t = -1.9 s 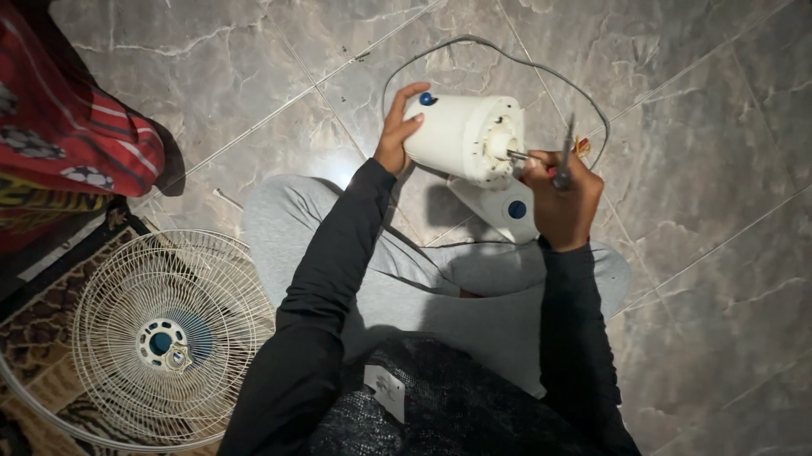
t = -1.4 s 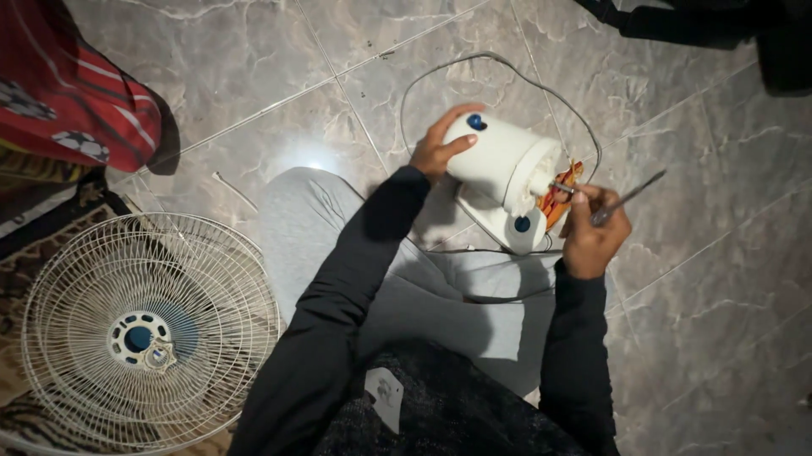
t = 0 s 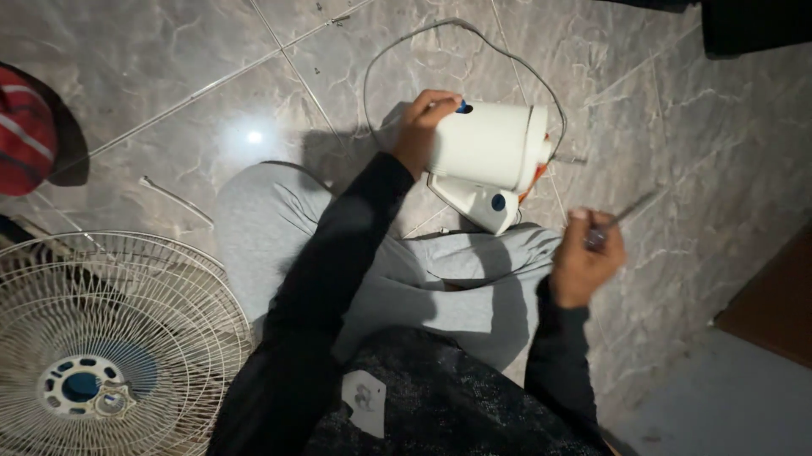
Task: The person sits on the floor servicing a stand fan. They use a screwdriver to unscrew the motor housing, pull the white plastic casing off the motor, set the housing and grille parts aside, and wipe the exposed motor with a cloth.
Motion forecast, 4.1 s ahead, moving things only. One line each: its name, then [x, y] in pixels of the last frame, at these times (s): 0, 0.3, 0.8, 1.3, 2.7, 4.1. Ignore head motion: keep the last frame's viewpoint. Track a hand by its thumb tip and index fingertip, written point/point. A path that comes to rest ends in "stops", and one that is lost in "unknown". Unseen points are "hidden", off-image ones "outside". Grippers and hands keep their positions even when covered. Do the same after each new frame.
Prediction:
white plastic motor casing: [480, 142] [495, 119] [469, 70] [469, 82] [443, 123] [436, 120]
fan motor on white stand: [477, 198] [487, 193] [490, 131] [485, 140] [484, 156] [481, 148]
round white perforated motor cover: [537, 149] [531, 83] [504, 41] [497, 53] [457, 87] [448, 82]
screwdriver: [615, 222] [554, 200] [531, 167] [513, 142] [470, 135] [470, 126]
left hand: [455, 102]/[460, 100] [456, 105]/[454, 108] [454, 86]/[443, 87] [479, 77]/[443, 30] [456, 136]/[421, 77] [451, 129]/[413, 75]
right hand: [581, 209]/[583, 213] [545, 214]/[549, 210] [474, 158]/[500, 164] [506, 152]/[501, 162] [464, 152]/[464, 152] [474, 137]/[473, 146]

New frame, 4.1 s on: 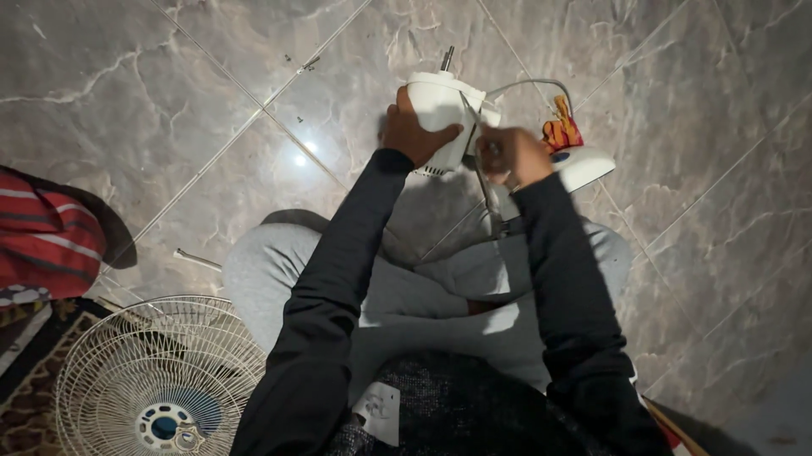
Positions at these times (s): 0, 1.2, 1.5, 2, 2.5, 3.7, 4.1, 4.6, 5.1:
white plastic motor casing: [440, 127] [392, 118] [387, 119] [386, 119] [397, 123] [420, 125] [424, 123] [407, 133] [410, 126]
fan motor on white stand: [495, 146] [450, 149] [441, 150] [435, 144] [445, 155] [471, 158] [474, 157] [462, 157] [464, 150]
round white perforated motor cover: [445, 84] [403, 81] [398, 82] [394, 82] [406, 87] [425, 88] [427, 86] [418, 88] [412, 85]
screwdriver: [478, 124] [432, 144] [418, 141] [430, 130] [429, 124] [468, 82] [472, 71] [470, 110] [477, 107]
left hand: [457, 133]/[409, 85] [413, 131]/[372, 49] [404, 134]/[368, 52] [401, 132]/[366, 56] [410, 138]/[380, 58] [436, 141]/[389, 74] [446, 142]/[394, 73] [427, 97]/[389, 93] [422, 122]/[379, 56]
right hand: [485, 135]/[487, 145] [433, 151]/[423, 174] [421, 150]/[409, 168] [435, 130]/[428, 149] [431, 128]/[429, 157] [445, 100]/[467, 97] [451, 100]/[463, 97] [444, 160]/[467, 138] [438, 158]/[471, 137]

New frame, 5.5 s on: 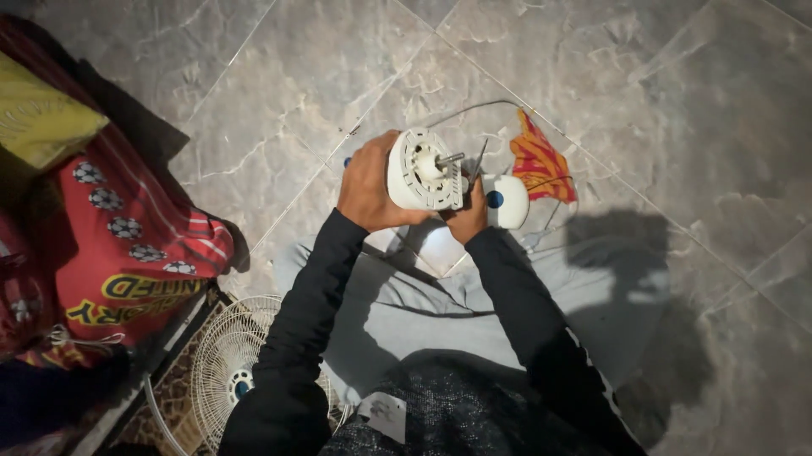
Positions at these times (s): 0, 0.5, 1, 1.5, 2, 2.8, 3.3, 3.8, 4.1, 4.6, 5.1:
white plastic motor casing: [406, 174] [412, 219] [375, 224] [382, 211] [386, 211] [391, 213] [395, 203] [400, 202] [400, 203] [404, 205] [408, 209]
fan motor on white stand: [461, 187] [463, 225] [435, 234] [432, 232] [434, 232] [439, 235] [443, 228] [443, 233] [443, 233] [451, 231] [456, 231]
round white perforated motor cover: [429, 167] [430, 212] [378, 184] [385, 176] [390, 175] [400, 177] [403, 171] [409, 169] [410, 169] [412, 169] [418, 171]
screwdriver: [478, 165] [469, 200] [440, 192] [450, 195] [448, 197] [457, 195] [454, 197] [453, 204] [457, 202] [460, 185] [486, 175]
left hand: [430, 202]/[398, 134] [432, 250]/[403, 182] [379, 209]/[356, 163] [376, 193]/[364, 158] [377, 187]/[370, 164] [389, 185]/[373, 167] [421, 202]/[370, 155] [425, 203]/[374, 153] [426, 205]/[375, 153] [425, 208]/[376, 155] [422, 187]/[379, 164]
right hand: [432, 201]/[456, 166] [437, 235]/[463, 211] [424, 227]/[447, 221] [455, 202]/[468, 217] [450, 200]/[465, 216] [462, 199]/[473, 214] [458, 206]/[467, 214] [452, 213]/[453, 226] [454, 207]/[456, 220] [465, 185]/[480, 202] [482, 181]/[497, 196]

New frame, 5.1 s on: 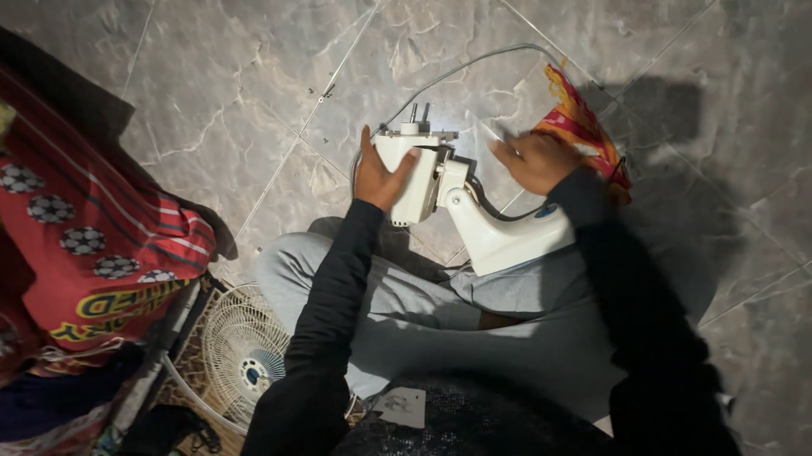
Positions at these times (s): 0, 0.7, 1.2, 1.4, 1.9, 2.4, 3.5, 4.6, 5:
white plastic motor casing: [405, 180] [422, 176] [431, 173] [436, 172] [454, 169] [471, 163] [485, 162] [487, 166] [497, 163]
fan motor on white stand: [461, 203] [475, 196] [485, 198] [490, 197] [508, 205] [523, 212] [542, 217] [531, 195] [543, 190]
round white perforated motor cover: [414, 132] [419, 130] [427, 130] [430, 128] [447, 128] [455, 127] [463, 123] [450, 91] [444, 78]
screwdriver: [496, 136] [467, 103] [483, 108] [489, 107] [489, 166] [497, 154] [490, 143] [515, 48] [580, 53]
left hand: [419, 154]/[366, 125] [424, 145]/[405, 142] [429, 140]/[421, 142] [434, 139]/[427, 140] [430, 117]/[436, 133] [452, 109]/[459, 120] [470, 114]/[468, 85] [505, 157]/[450, 109] [511, 161]/[465, 114]
right hand: [491, 145]/[509, 159] [437, 137]/[464, 136] [456, 133]/[474, 141] [457, 127]/[483, 133] [498, 185]/[502, 178] [495, 172]/[514, 186] [487, 165]/[513, 165] [511, 69]/[535, 48] [563, 65]/[578, 75]

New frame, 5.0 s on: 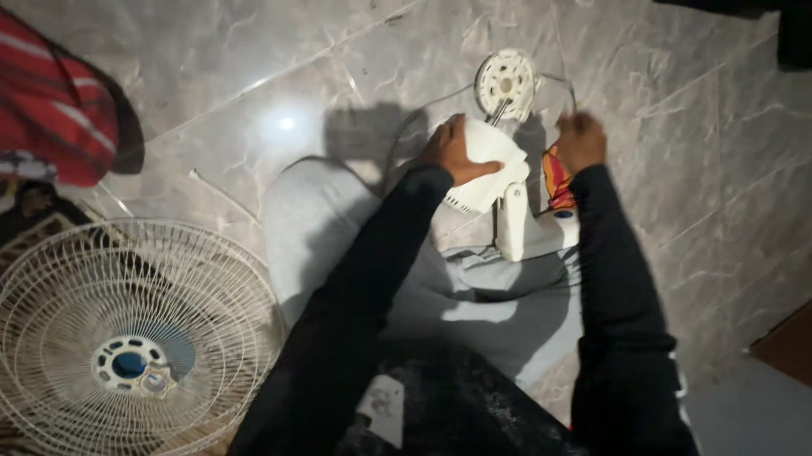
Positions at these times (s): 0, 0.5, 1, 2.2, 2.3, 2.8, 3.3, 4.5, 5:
white plastic motor casing: [480, 165] [468, 167] [467, 166] [666, 248] [692, 277] [737, 331] [696, 321] [518, 173] [425, 141]
fan motor on white stand: [513, 199] [499, 197] [480, 186] [572, 204] [557, 199] [577, 227] [584, 241] [602, 229] [625, 195]
screwdriver: [570, 108] [534, 120] [520, 143] stops
left hand: [500, 167]/[461, 110] [473, 172]/[429, 124] [452, 160]/[419, 116] [508, 212]/[575, 121] [513, 230]/[591, 139] [522, 258]/[557, 109] [557, 280]/[580, 132] [369, 116]/[406, 58] [317, 59]/[377, 57]
right hand: [559, 110]/[559, 122] [509, 136]/[533, 126] [459, 179]/[466, 157] [523, 204]/[567, 188] [524, 210]/[576, 199] [550, 234]/[599, 222] [572, 244]/[607, 221] [590, 254]/[630, 222] [614, 213]/[627, 178]

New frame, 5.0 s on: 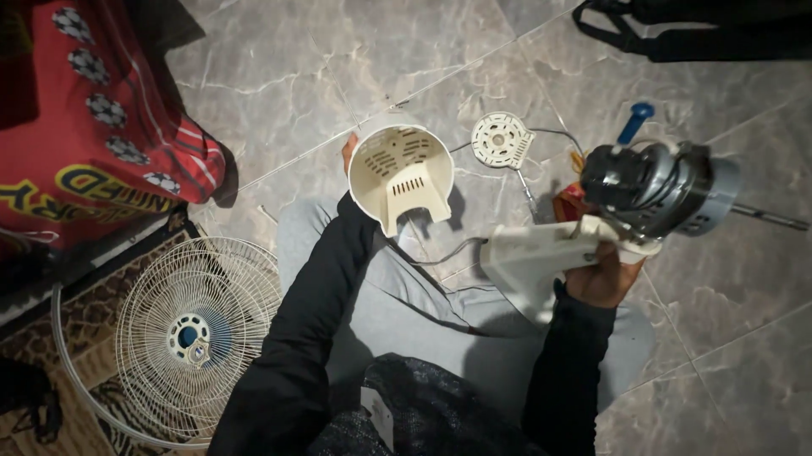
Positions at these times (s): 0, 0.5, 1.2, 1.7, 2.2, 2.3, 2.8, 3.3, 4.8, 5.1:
white plastic motor casing: [400, 172] [421, 94] [438, 91] stops
fan motor on white stand: [622, 225] [603, 207] [542, 194] [544, 197] [574, 227] [578, 236] [596, 227] [643, 280] [587, 212] [582, 219]
left hand: [349, 133]/[394, 130] [387, 93]/[366, 109] [386, 102]/[353, 110] [512, 229]/[511, 159] [567, 277]/[579, 179] [570, 285]/[590, 193] [453, 192]/[440, 140] [538, 227]/[560, 194] [621, 232]/[638, 221] [629, 240]/[643, 219]
right hand: [608, 242]/[625, 209] [576, 223]/[613, 200] [533, 208]/[563, 192] [542, 220]/[537, 192] [562, 240]/[575, 196] [572, 245]/[583, 202] [611, 263]/[617, 227] [616, 258]/[630, 233] [576, 241]/[611, 198] [569, 244]/[602, 206]

